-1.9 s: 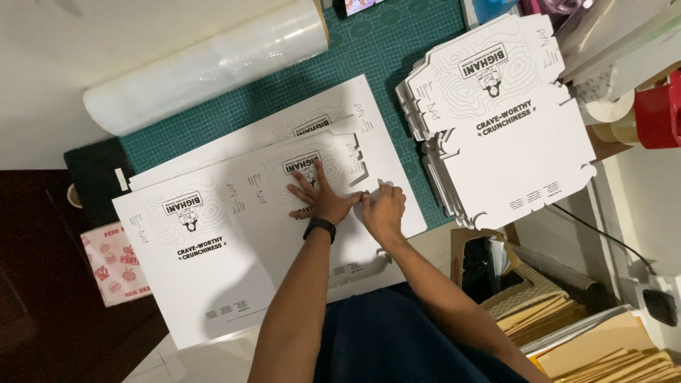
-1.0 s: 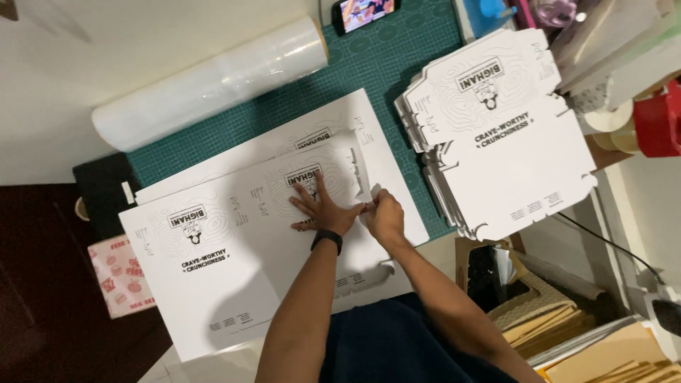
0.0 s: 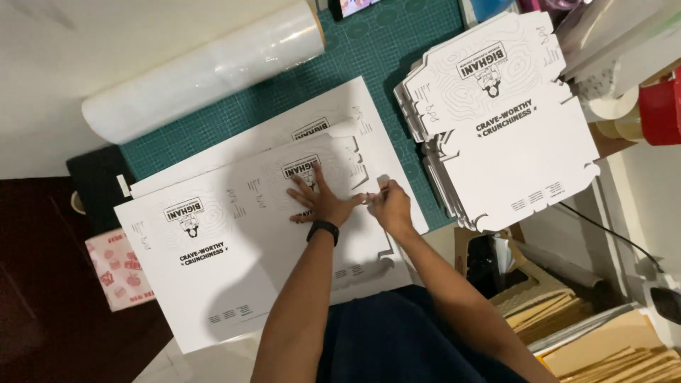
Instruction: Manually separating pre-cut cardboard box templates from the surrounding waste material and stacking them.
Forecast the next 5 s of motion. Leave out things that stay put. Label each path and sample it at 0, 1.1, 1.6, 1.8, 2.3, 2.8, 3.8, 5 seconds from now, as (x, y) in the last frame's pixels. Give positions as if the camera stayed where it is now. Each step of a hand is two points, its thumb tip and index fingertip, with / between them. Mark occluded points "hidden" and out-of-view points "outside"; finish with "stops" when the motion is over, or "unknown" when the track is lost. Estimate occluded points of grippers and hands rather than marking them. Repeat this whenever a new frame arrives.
left hand: (366, 197)/(312, 165) (349, 185)/(305, 171) (370, 199)/(309, 168) (369, 199)/(309, 167) (371, 220)/(330, 171) (372, 218)/(333, 167) (295, 211)/(280, 183) (248, 185)/(237, 157)
right hand: (372, 198)/(381, 192) (375, 198)/(380, 192) (371, 206)/(379, 195) (371, 200)/(381, 194) (374, 201)/(382, 202) (379, 190)/(377, 197) (380, 215)/(391, 197) (399, 266)/(400, 251)

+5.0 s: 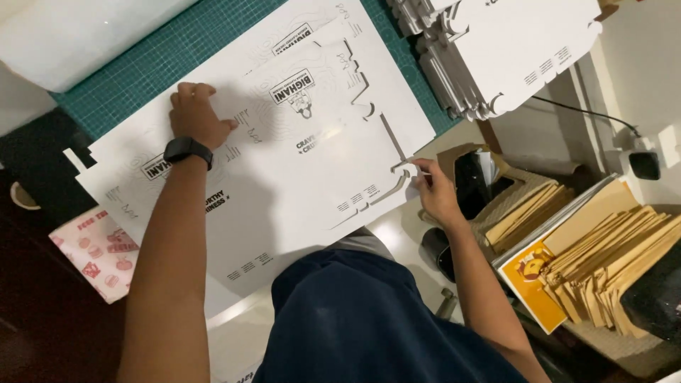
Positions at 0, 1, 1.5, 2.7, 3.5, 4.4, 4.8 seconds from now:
left hand: (232, 123)/(211, 92) (234, 124)/(217, 92) (234, 124)/(217, 93) (244, 99)/(232, 86) (247, 95)/(235, 86) (254, 98)/(233, 89) (250, 104)/(230, 96)
right hand: (415, 174)/(413, 159) (404, 170)/(403, 163) (405, 183)/(404, 172) (323, 171)/(316, 163) (273, 110)/(278, 133) (254, 97)/(267, 122) (252, 101)/(265, 122)

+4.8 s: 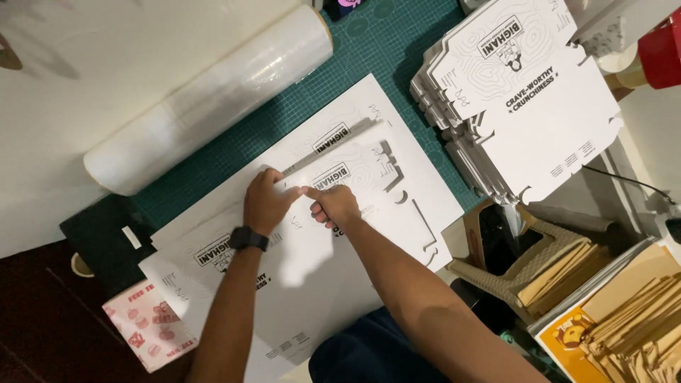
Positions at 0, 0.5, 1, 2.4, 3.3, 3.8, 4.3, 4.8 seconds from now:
large white printed cardboard sheet: (266, 272) (264, 273) (264, 278) (251, 291) (250, 323) (256, 289) (269, 268) (278, 275)
left hand: (298, 190)/(280, 182) (293, 194)/(275, 192) (294, 220)/(274, 200) (286, 269)/(276, 274) (266, 326)/(251, 332) (295, 225)/(255, 183) (331, 326)/(329, 325) (329, 332)/(325, 323)
right hand: (304, 193)/(314, 210) (305, 198)/(316, 209) (308, 204)/(315, 215) (325, 241)/(335, 246) (329, 257)/(349, 259) (322, 268)/(344, 268) (336, 266)/(358, 269) (351, 296)/(371, 287)

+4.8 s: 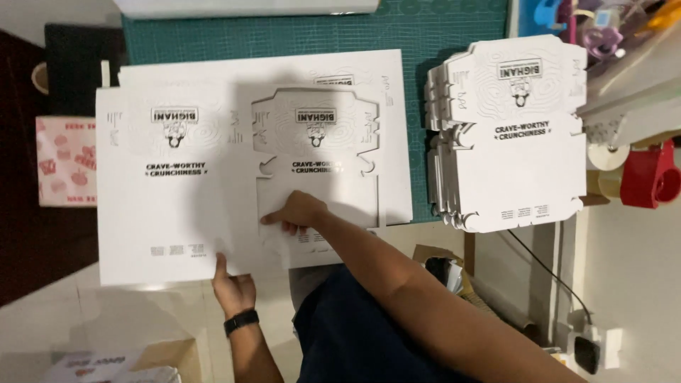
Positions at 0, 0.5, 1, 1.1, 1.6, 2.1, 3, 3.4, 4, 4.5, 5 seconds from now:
large white printed cardboard sheet: (208, 172) (177, 188) (192, 178) (193, 180) (187, 184) (195, 182) (206, 176) (206, 176) (204, 178) (203, 185) (210, 187)
left hand: (222, 251)/(224, 245) (231, 256)/(216, 253) (281, 236)/(262, 237) (280, 237)/(263, 240) (272, 247)/(255, 245) (256, 254)/(255, 252) (225, 248)/(235, 252) (268, 268)/(261, 284) (344, 233)/(361, 214) (357, 279)/(356, 239) (346, 270)/(345, 247)
right hand: (262, 225)/(285, 230) (266, 220)/(274, 224) (264, 250)/(285, 254) (267, 254)/(285, 257) (262, 252)/(277, 254) (260, 246)/(281, 248) (307, 228)/(313, 228) (380, 237)/(399, 239) (372, 243)/(375, 253) (373, 245)/(378, 240) (373, 246)/(371, 245)

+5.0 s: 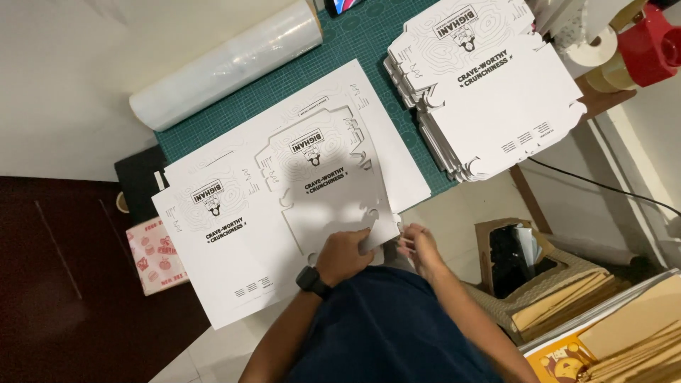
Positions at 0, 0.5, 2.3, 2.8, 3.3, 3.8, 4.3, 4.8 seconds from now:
white die-cut box template: (327, 189) (330, 184) (507, 213) (588, 108) (637, 45) (498, 81) (496, 72) (497, 69)
large white printed cardboard sheet: (245, 221) (249, 223) (223, 232) (254, 222) stops
left hand: (377, 250)/(371, 232) (365, 254)/(358, 234) (350, 225)/(344, 208) (400, 219)/(396, 223) (398, 215)/(393, 204) (398, 220)/(393, 204) (399, 219)/(394, 204) (404, 218)/(396, 203)
right hand: (403, 227)/(404, 228) (365, 220)/(376, 217) (589, 246)/(606, 192) unknown

